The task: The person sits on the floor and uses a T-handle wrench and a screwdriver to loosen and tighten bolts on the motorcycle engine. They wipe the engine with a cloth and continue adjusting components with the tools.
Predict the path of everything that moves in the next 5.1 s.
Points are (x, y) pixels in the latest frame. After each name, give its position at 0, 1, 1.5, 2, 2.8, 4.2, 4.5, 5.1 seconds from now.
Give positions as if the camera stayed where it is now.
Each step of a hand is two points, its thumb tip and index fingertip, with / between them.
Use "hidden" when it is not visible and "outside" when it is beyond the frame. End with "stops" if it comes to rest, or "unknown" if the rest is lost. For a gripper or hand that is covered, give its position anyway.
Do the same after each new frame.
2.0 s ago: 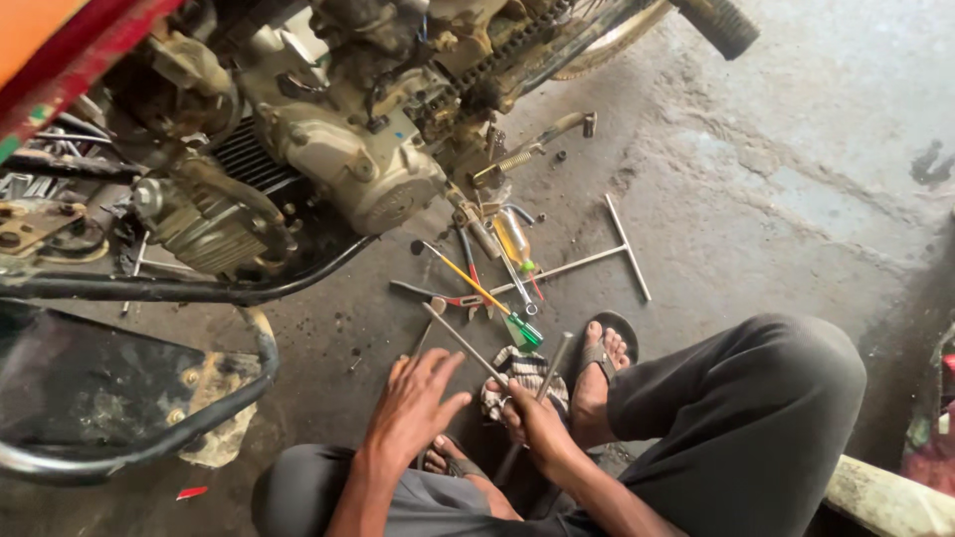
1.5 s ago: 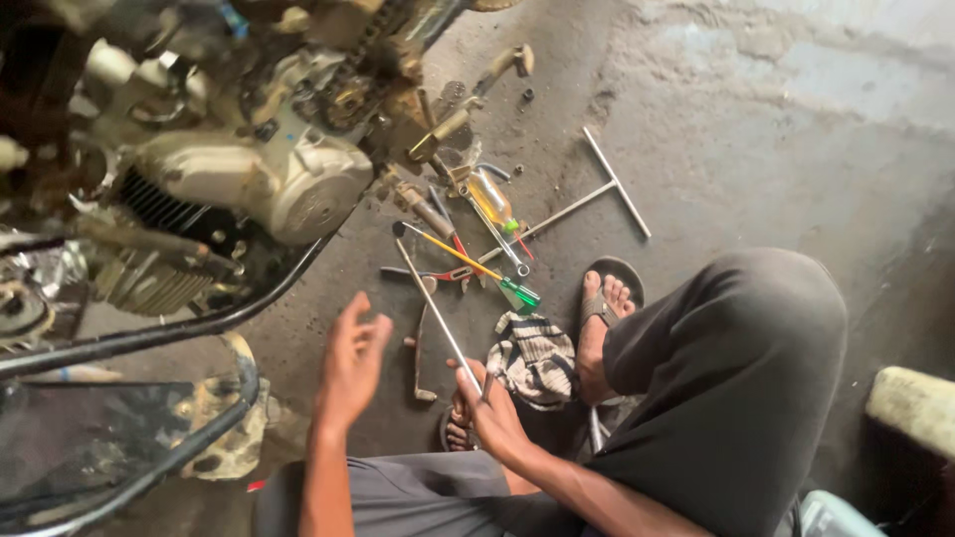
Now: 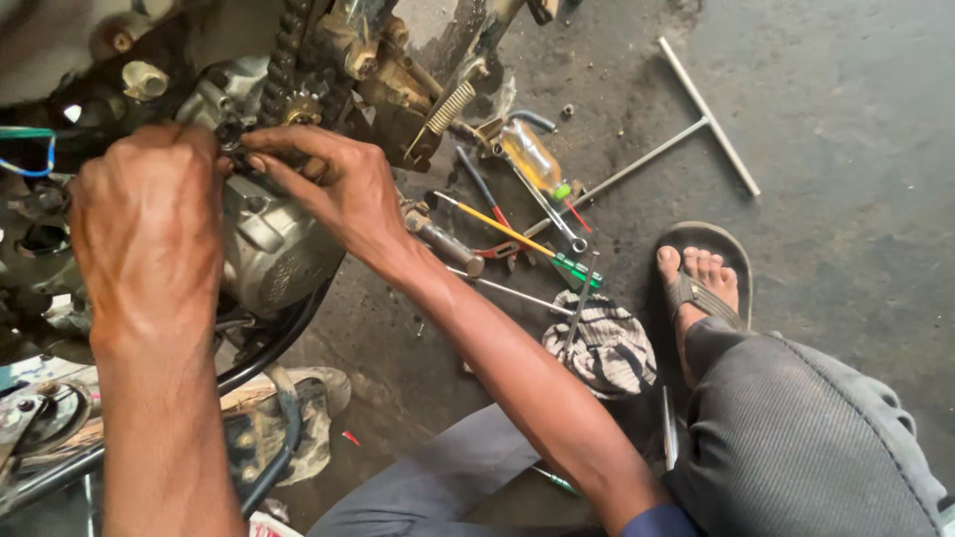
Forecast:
left hand: (189, 144)/(191, 149) (212, 150)/(203, 152) (201, 149)/(193, 145) (210, 156)/(198, 148) (208, 150)/(199, 147) (202, 163)/(194, 149) stops
right hand: (262, 166)/(251, 135) (249, 164)/(240, 132) (264, 173)/(249, 153) (264, 174)/(251, 153) (258, 172)/(245, 146) (248, 166)/(247, 150) (243, 165)/(239, 142) (243, 168)/(247, 148)

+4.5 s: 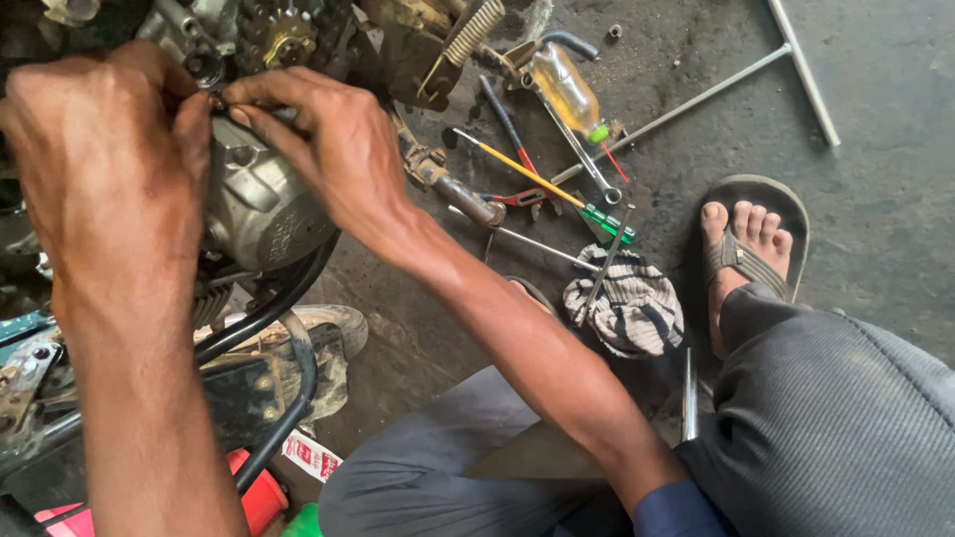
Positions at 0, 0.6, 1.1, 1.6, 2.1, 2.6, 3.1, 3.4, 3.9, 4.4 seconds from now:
black and white striped cloth: (625, 301) (625, 301) (625, 301) (625, 301) (625, 301) (619, 311) (456, 323) (408, 378) (389, 381) (424, 347)
left hand: (189, 102)/(174, 95) (189, 109)/(175, 98) (186, 106)/(168, 96) (184, 111)/(167, 105) (325, 308)/(317, 285) (623, 307)/(628, 298) (435, 355)/(422, 320) (423, 404)/(378, 370) (374, 359)/(368, 342) (343, 370)/(352, 314)
right hand: (235, 114)/(229, 86) (236, 118)/(239, 93) (233, 114)/(236, 90) (235, 113)/(235, 89) (306, 85)/(293, 55) (537, 114)/(512, 81) (468, 256)/(462, 243) (424, 340)/(409, 338) (397, 401)/(391, 366) (462, 294)/(441, 288)

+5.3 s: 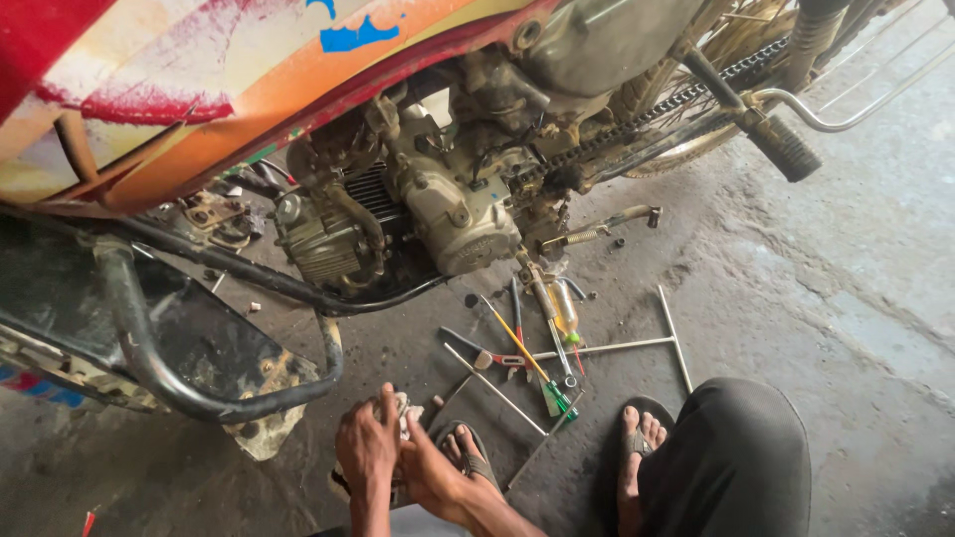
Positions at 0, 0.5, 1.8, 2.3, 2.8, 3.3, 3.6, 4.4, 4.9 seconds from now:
black and white striped cloth: (397, 433) (474, 373) (431, 403) (423, 426) (461, 405) (622, 277) (547, 234) (536, 241) (534, 248)
left hand: (390, 387)/(383, 403) (488, 416)/(488, 384) (448, 397)/(428, 379) (414, 405)/(410, 393) (442, 484)/(440, 465) (454, 489)/(450, 475) (458, 493)/(454, 481) (459, 504)/(453, 475) (478, 479)/(476, 468)
right hand: (413, 423)/(370, 439) (508, 362)/(480, 363) (466, 387)/(438, 397) (439, 400)/(425, 410) (470, 395)/(464, 398) (547, 284)/(601, 279) (481, 240)/(503, 219) (475, 208)/(486, 217) (475, 221)/(476, 225)

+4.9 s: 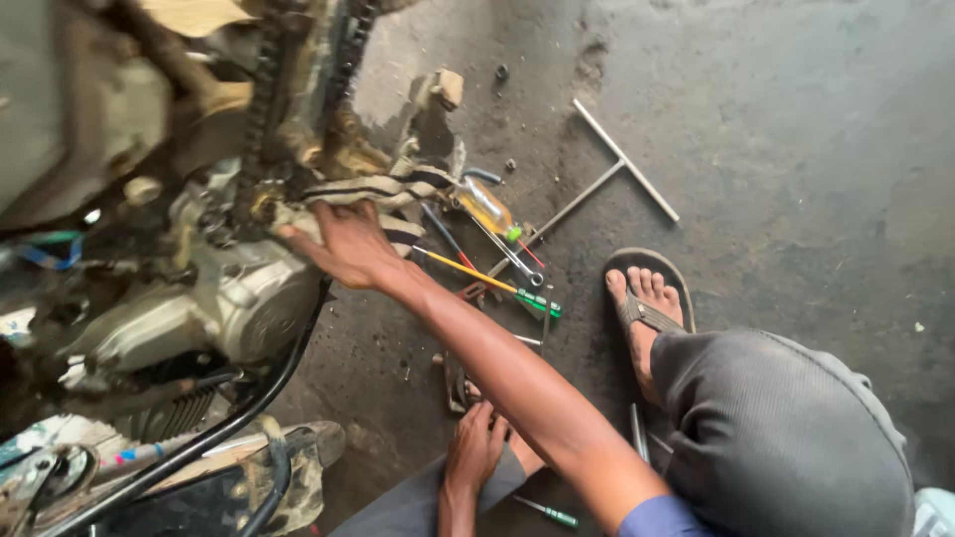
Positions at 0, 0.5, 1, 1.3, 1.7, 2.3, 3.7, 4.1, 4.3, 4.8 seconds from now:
black and white striped cloth: (373, 206) (374, 239) (426, 386) (395, 412) stops
long yellow screwdriver with green handle: (491, 282) (491, 282) (491, 282) (491, 282) (491, 282) (491, 282) hidden hidden (382, 367) (360, 432)
left hand: (501, 416)/(499, 402) (472, 440)/(458, 403) (505, 438)/(487, 392) (515, 426)/(493, 383) (520, 411)/(499, 376) (470, 464)/(466, 421) unknown
right hand: (288, 234)/(316, 208) (420, 192)/(417, 178) (444, 319)/(445, 330) (468, 398)/(455, 373) (492, 373)/(486, 360) (498, 356)/(503, 349) (442, 285)/(434, 270) (447, 280)/(470, 266) (395, 339)/(429, 368) (349, 423)/(399, 420)

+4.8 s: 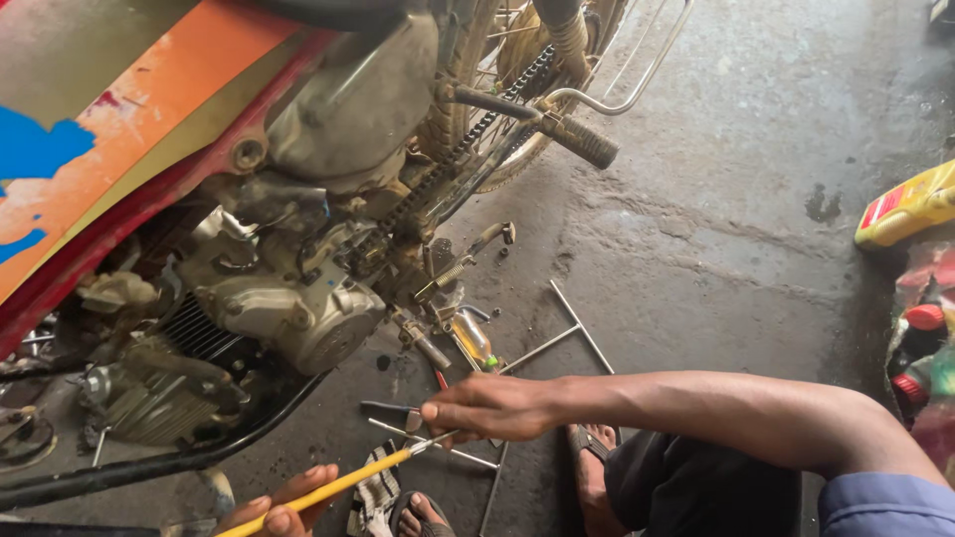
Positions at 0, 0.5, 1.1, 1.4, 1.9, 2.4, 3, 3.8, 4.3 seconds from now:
long yellow screwdriver with green handle: (373, 468) (379, 459) (478, 258) (467, 245) (472, 259) (463, 265) (481, 266) (480, 244) (486, 255)
left hand: (273, 498)/(264, 489) (331, 464)/(334, 448) (358, 225)/(345, 189) (356, 202)/(340, 165) (356, 211)/(344, 176) (599, 378)/(584, 374) (564, 361)/(565, 323) (479, 324)/(476, 288) (481, 325)/(491, 276)
right hand: (428, 406)/(438, 439) (448, 428)/(474, 456) (542, 340)/(519, 291) (518, 330)/(496, 286) (503, 340)/(489, 308) (641, 415)/(603, 315) (570, 461)/(528, 384) (575, 315)/(565, 265) (549, 369)/(543, 313)

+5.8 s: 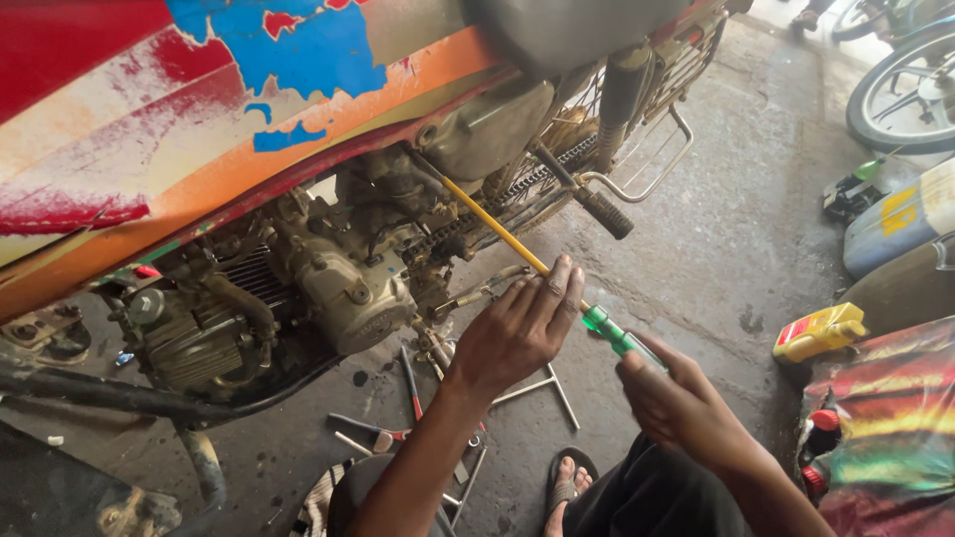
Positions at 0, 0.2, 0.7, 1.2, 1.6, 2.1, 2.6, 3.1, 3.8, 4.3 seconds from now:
long yellow screwdriver with green handle: (543, 270) (538, 269) (536, 271) (528, 267) (532, 265) (538, 274) (541, 276) (558, 264) (524, 304) (489, 330)
left hand: (552, 301)/(571, 263) (553, 300)/(571, 262) (551, 304)/(568, 265) (539, 303)/(570, 264) (533, 295)/(568, 257) (564, 305)/(565, 282) (567, 308)/(567, 288) (556, 295)/(562, 270) (543, 348)/(552, 326) (531, 368)/(536, 340)
right hand: (626, 364)/(628, 302) (627, 375)/(616, 312) (607, 370)/(601, 323) (630, 363)/(584, 351) (619, 355)/(612, 305) (616, 372)/(605, 319) (695, 370)/(676, 327) (629, 346)/(586, 342) (571, 391)/(564, 370) (554, 422)/(543, 394)

